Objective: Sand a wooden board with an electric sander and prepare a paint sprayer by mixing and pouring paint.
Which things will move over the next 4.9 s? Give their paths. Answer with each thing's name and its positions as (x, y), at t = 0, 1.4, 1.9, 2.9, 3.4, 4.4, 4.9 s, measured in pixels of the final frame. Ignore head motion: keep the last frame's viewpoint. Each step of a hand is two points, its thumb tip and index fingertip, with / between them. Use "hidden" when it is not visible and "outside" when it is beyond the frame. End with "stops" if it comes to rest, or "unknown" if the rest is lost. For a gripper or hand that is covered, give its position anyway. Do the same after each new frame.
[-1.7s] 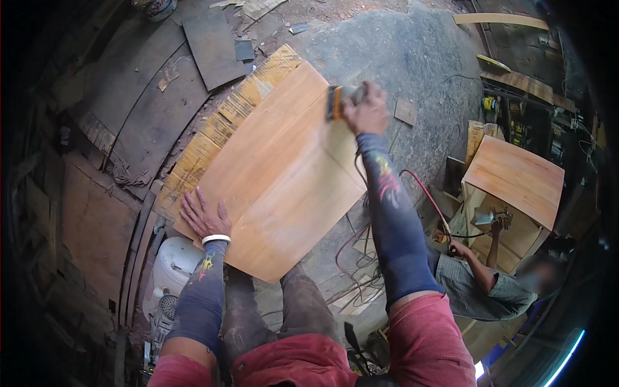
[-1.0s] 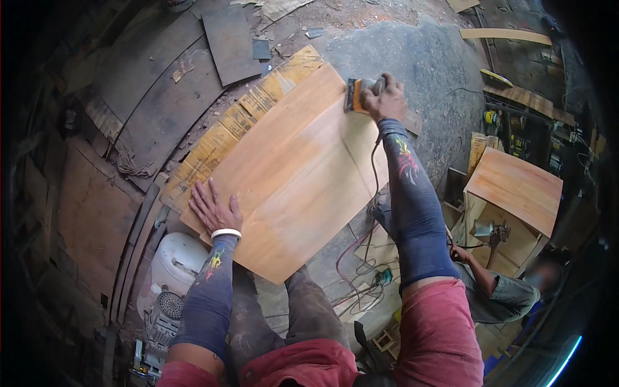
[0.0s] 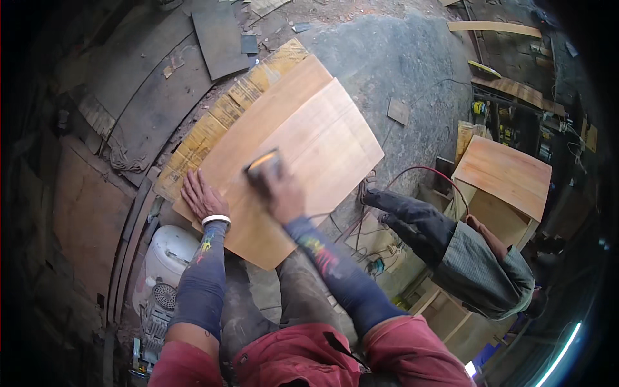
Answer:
orange and grey electric sander: (264, 171) (263, 135) (317, 99) (330, 148) (347, 151) (313, 230) (369, 169)
left hand: (211, 188)/(197, 170) (212, 187)/(198, 170) (210, 190)/(196, 172) (208, 183)/(195, 167) (202, 186)/(194, 171) (194, 179)/(187, 164) (194, 181)/(184, 166)
right hand: (274, 184)/(268, 159) (263, 148)/(259, 122) (323, 94)/(333, 75) (329, 152)/(344, 137) (345, 147)/(360, 137) (304, 235)/(310, 221) (368, 168)/(381, 159)

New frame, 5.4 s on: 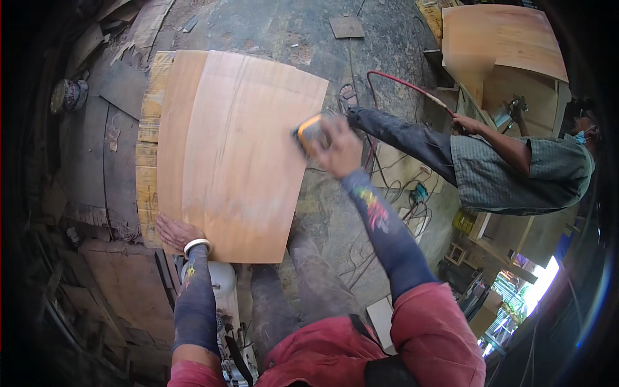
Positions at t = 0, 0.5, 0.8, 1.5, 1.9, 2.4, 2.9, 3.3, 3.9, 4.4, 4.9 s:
orange and grey electric sander: (312, 134) (285, 195) (325, 257) (413, 220) (413, 244) (406, 226) (389, 215) (291, 192) (248, 83) (244, 83) (241, 144)
pale sanded wooden board: (249, 153) (249, 153) (256, 158) (278, 158) (288, 138) (244, 161) (204, 166) (244, 165) stops
left hand: (175, 219)/(160, 212) (178, 212)/(159, 208) (234, 231)/(208, 237) (312, 225)/(308, 218) (329, 216)/(314, 195) (331, 184)/(308, 169) (208, 177)/(190, 180) (223, 217)/(191, 228) (208, 213)/(182, 217) stops
right hand: (316, 144)/(323, 121) (290, 211)/(284, 190) (331, 269)/(335, 244) (417, 227)/(426, 202) (416, 248)/(423, 225) (411, 231)/(415, 207) (397, 218)/(401, 194) (299, 206)/(299, 183) (245, 86)/(252, 60) (246, 82)/(248, 56) (246, 144)/(243, 116)

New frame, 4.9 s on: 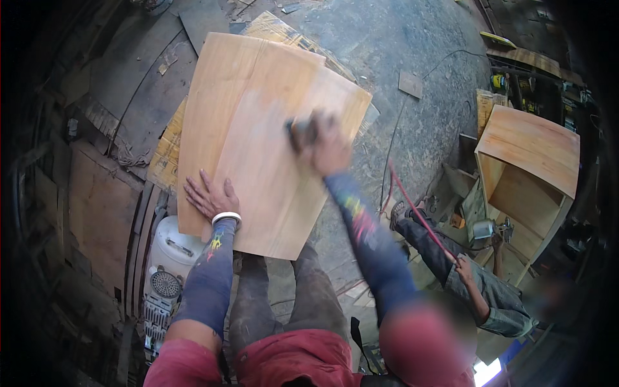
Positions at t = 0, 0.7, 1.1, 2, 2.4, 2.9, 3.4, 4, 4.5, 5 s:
orange and grey electric sander: (303, 134) (317, 129) (338, 122) (361, 102) (341, 136) (376, 221) (354, 280) (303, 181) (293, 101) (294, 119)
pale sanded wooden board: (283, 160) (283, 160) (283, 160) (283, 160) (283, 160) (289, 151) (273, 165) (243, 150) (251, 159) (254, 156)
left hand: (228, 179)/(202, 169) (224, 182)/(198, 172) (227, 181)/(200, 171) (213, 177)/(193, 169) (214, 176)/(195, 167) (337, 139)/(344, 107) (319, 102)/(332, 70) (208, 151)/(178, 153) (211, 162)/(181, 162) (211, 162)/(181, 162)
right hand: (307, 136)/(318, 111) (322, 121)/(336, 100) (341, 120)/(357, 100) (360, 105)/(371, 92) (339, 138)/(351, 116) (378, 221)/(396, 210) (356, 275)/(368, 265) (308, 210)/(316, 178) (296, 100)/(314, 81) (302, 115)/(310, 96)

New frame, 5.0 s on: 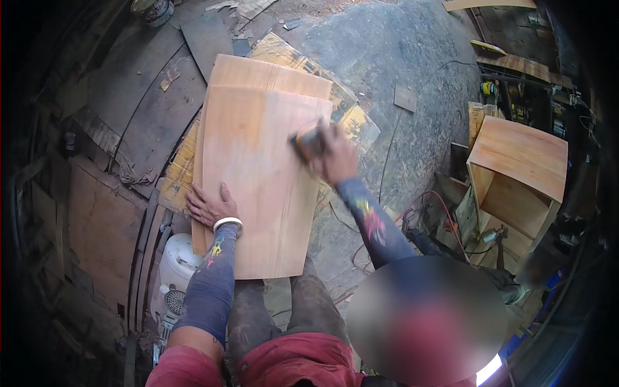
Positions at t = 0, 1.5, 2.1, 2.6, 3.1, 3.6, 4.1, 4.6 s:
orange and grey electric sander: (309, 144) (276, 225) (234, 154) (230, 136) (199, 166) (221, 102) (229, 127) (216, 118)
left hand: (224, 183)/(194, 183) (226, 191)/(198, 186) (224, 215)/(197, 210) (226, 215)/(199, 210) (225, 216)/(198, 211) (222, 212)/(198, 205) (215, 217)/(198, 208) (216, 221)/(197, 212)
right hand: (316, 141)/(323, 123) (280, 237)/(276, 215) (247, 149)/(243, 119) (235, 136)/(229, 104) (204, 165)/(192, 145) (224, 97)/(219, 72) (229, 124)/(227, 95) (215, 112)/(217, 86)

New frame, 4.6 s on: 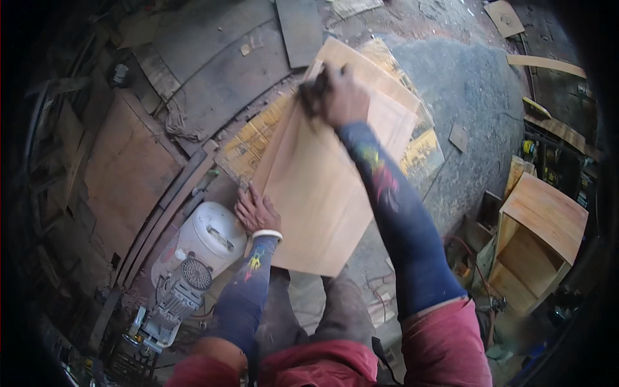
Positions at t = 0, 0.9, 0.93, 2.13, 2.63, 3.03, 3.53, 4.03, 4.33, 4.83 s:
orange and grey electric sander: (315, 96) (297, 175) (304, 183) (351, 172) (395, 150) (380, 182) (389, 163) (319, 67) (300, 106) (316, 215)
left hand: (266, 200)/(249, 185) (265, 201)/(248, 186) (265, 200)/(249, 185) (260, 197)/(244, 182) (256, 197)/(241, 182) (251, 193)/(236, 179) (259, 195)/(244, 180) (267, 196)/(251, 182) (265, 193)/(247, 182) (259, 233)/(260, 230)
right hand: (316, 90)/(326, 67) (301, 186)/(296, 163) (306, 191)/(301, 168) (354, 170)/(364, 145) (399, 145)/(416, 129) (381, 186)/(398, 169) (387, 166)/(407, 151) (321, 62)/(326, 45) (296, 103)/(304, 77) (323, 223)/(312, 206)

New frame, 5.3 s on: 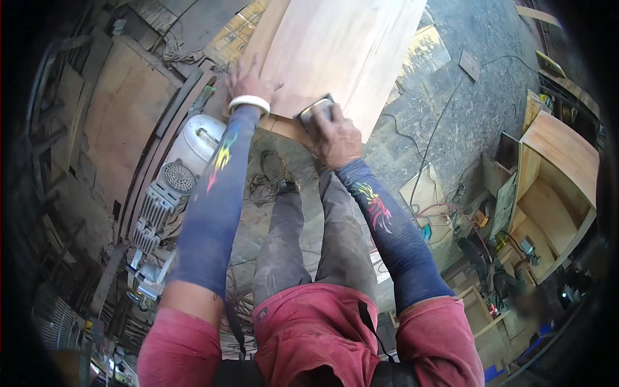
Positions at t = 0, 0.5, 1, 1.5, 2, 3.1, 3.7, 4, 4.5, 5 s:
orange and grey electric sander: (316, 115) (380, 99) (400, 73) outside outside (311, 1) outside (289, 4) outside (432, 137)
pale sanded wooden board: (334, 53) (350, 31) (350, 31) (350, 31) (350, 31) (350, 31) (350, 31) (350, 31) (350, 31) (359, 23)
left hand: (271, 82)/(253, 56) (280, 83)/(270, 50) (271, 93)/(264, 56) (268, 98)/(258, 61) (291, 89)/(279, 55) (280, 67)/(258, 61) (279, 71)/(258, 61) (279, 68)/(258, 60) (279, 67)/(260, 62) (374, 43)/(358, 10)
right hand: (328, 123)/(324, 96) (378, 106)/(392, 88) (396, 79)/(409, 63) (390, 1)/outside outside outside outside (301, 7)/outside outside (428, 146)/(445, 125)

